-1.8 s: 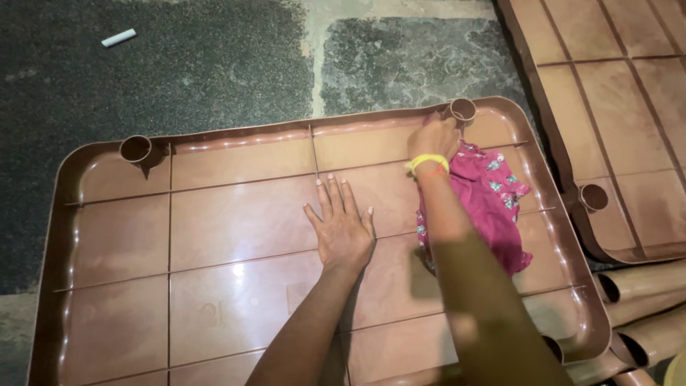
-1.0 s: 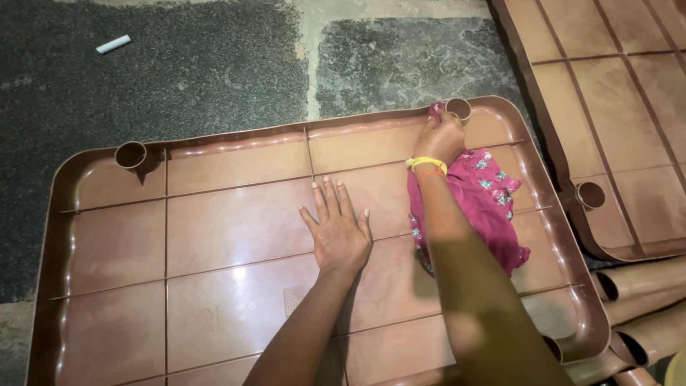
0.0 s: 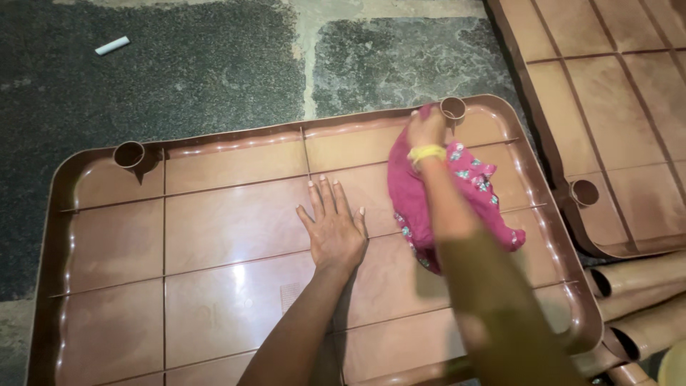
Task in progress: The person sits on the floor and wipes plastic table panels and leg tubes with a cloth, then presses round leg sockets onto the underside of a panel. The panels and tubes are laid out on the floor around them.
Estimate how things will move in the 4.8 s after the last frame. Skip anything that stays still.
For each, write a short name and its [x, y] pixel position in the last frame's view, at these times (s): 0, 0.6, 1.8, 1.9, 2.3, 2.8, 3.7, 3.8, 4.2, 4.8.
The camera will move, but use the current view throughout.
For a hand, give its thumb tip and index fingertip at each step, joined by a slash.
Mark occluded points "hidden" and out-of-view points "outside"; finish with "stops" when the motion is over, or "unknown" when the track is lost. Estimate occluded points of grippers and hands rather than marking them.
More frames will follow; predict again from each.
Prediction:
pink floral cloth: [450, 193] [458, 199] [449, 202] [447, 202] [444, 199] [456, 203] [410, 182] [411, 184] [415, 185] [430, 182]
right hand: [417, 107]/[430, 98] [422, 124]/[425, 129] [417, 121]/[424, 122] [417, 122]/[425, 122] [416, 115]/[425, 112] [417, 118]/[420, 112] [312, 123]/[306, 119] [322, 118]/[315, 106] [369, 114]/[367, 113] [361, 117]/[353, 112]

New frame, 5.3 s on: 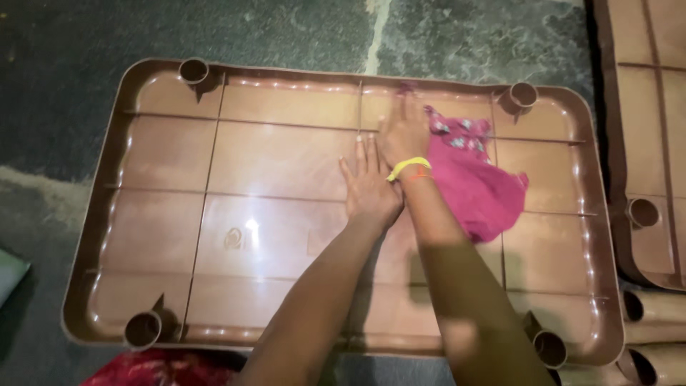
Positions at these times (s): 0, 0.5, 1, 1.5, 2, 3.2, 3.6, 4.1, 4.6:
pink floral cloth: [472, 177] [494, 225] [537, 252] [445, 207] [438, 237] [382, 252] [373, 219] [374, 226] [366, 256]
left hand: [403, 178]/[384, 142] [404, 185]/[385, 149] [308, 249]/[286, 201] [323, 231]/[302, 190] [314, 228]/[297, 190] [221, 200]/[215, 170] [226, 203]/[217, 174] stops
right hand: [385, 120]/[403, 95] [424, 188]/[435, 159] [458, 192]/[477, 168] [371, 164]/[381, 121] [350, 182]/[350, 166] [346, 187]/[356, 189] [315, 168]/[307, 135] [341, 165]/[341, 139] [341, 206]/[349, 209]

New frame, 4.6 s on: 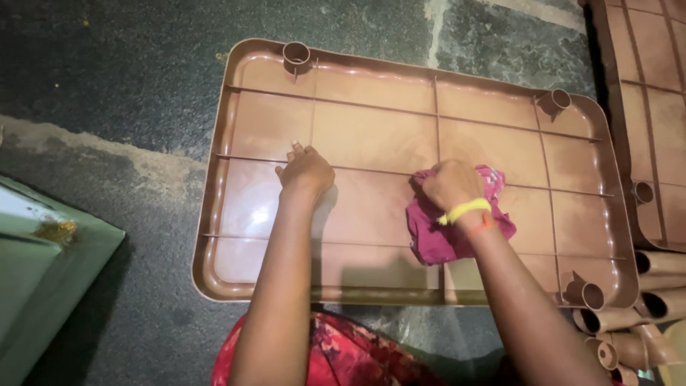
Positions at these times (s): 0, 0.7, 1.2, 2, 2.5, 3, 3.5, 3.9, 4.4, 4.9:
pink floral cloth: [450, 218] [432, 199] [472, 212] [524, 198] [535, 233] [518, 206] [608, 231] [526, 243] [533, 251] outside
left hand: [318, 167]/[305, 148] [303, 172]/[301, 159] [291, 181]/[283, 166] [286, 187]/[277, 158] [447, 276]/[436, 231] [435, 261]/[433, 218] [436, 257]/[433, 217] [426, 250]/[434, 221] [438, 283]/[432, 243] [428, 355]/[422, 325]
right hand: [429, 174]/[432, 179] [369, 200]/[357, 186] [374, 198]/[383, 164] [520, 245]/[506, 226] [486, 276]/[476, 258] [446, 201]/[439, 184] [537, 260]/[528, 245] [445, 277]/[448, 274] [455, 300]/[455, 296] outside

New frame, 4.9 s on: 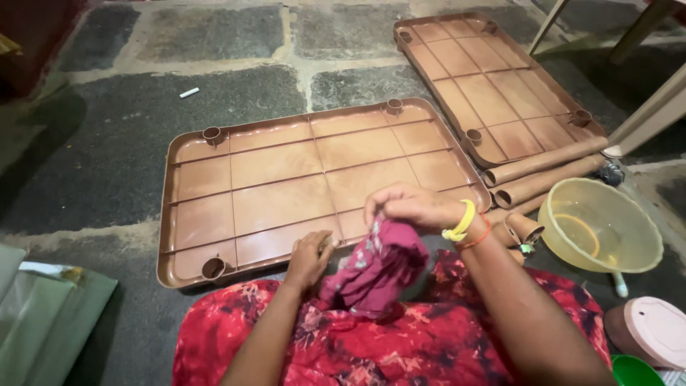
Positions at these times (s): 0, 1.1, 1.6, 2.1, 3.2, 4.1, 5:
pink floral cloth: [377, 266] [372, 266] [372, 266] [372, 266] [372, 266] [372, 266] [336, 169]
brown plastic table panel: [324, 175] [318, 164] [321, 159] [331, 116] [331, 134] [314, 159] [312, 157]
left hand: [333, 244]/[328, 233] [305, 241]/[313, 220] [308, 239]/[311, 226] [308, 183]/[303, 174] [85, 177]/[132, 162] [156, 231]/[163, 229] [187, 216]/[156, 234]
right hand: [383, 213]/[375, 226] [377, 217]/[383, 220] [389, 203]/[390, 212] [385, 119]/[400, 110] [314, 161]/[298, 148] [326, 229]/[322, 220] [363, 165]/[367, 151]

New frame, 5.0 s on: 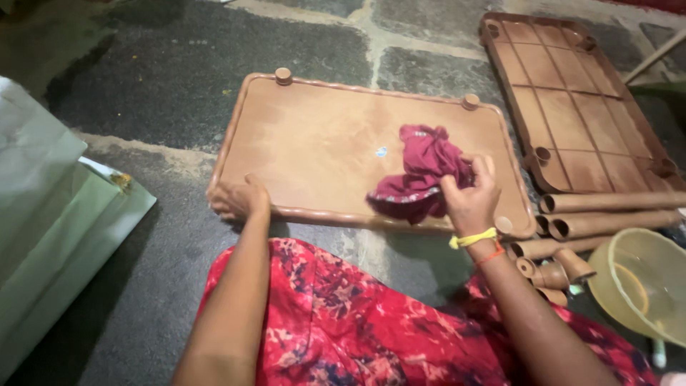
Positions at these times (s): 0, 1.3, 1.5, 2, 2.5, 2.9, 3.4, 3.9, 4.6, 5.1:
pink floral cloth: [421, 175] [310, 197] [333, 194] [299, 168] [313, 155] [295, 147] [274, 123] [282, 105] [364, 112] [505, 125]
left hand: [248, 177]/[215, 186] [204, 158]/[213, 179] [216, 162]/[214, 180] [270, 165]/[236, 163] [288, 145]/[268, 145] [267, 107]/[242, 120] [254, 95]/[229, 112] [291, 99]/[262, 104] [351, 166]/[328, 136] [349, 173]/[327, 140]
right hand: [451, 178]/[461, 165] [329, 219]/[322, 206] [344, 214]/[340, 196] [293, 197]/[293, 180] [317, 177]/[311, 161] [274, 179]/[265, 167] [258, 124]/[253, 104] [268, 127]/[259, 110] [346, 126]/[344, 107] [482, 123]/[492, 112]

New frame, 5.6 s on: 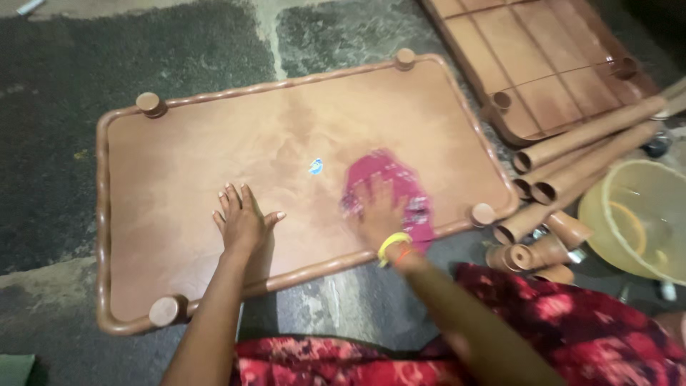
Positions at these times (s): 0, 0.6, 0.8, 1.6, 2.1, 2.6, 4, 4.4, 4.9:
pink floral cloth: [386, 198] [487, 291] [472, 318] [500, 322] stops
brown plastic table panel: [313, 168] [313, 168] [313, 168] [313, 168] [315, 169] [308, 175] [250, 180] [289, 179] [261, 339]
left hand: [282, 215]/[243, 185] [384, 345]/[367, 336] [382, 350]/[371, 341] [363, 321]/[351, 294] [328, 273]/[330, 270] [332, 276]/[336, 272] [52, 321]/[93, 262] [147, 280]/[162, 311] outside
right hand: [351, 217]/[361, 183] [462, 303]/[445, 281] [454, 323]/[430, 312] [399, 246]/[402, 249] [392, 219]/[402, 222] [406, 214]/[419, 205] [299, 231]/[291, 224] [317, 260]/[308, 250] [428, 258]/[423, 243]

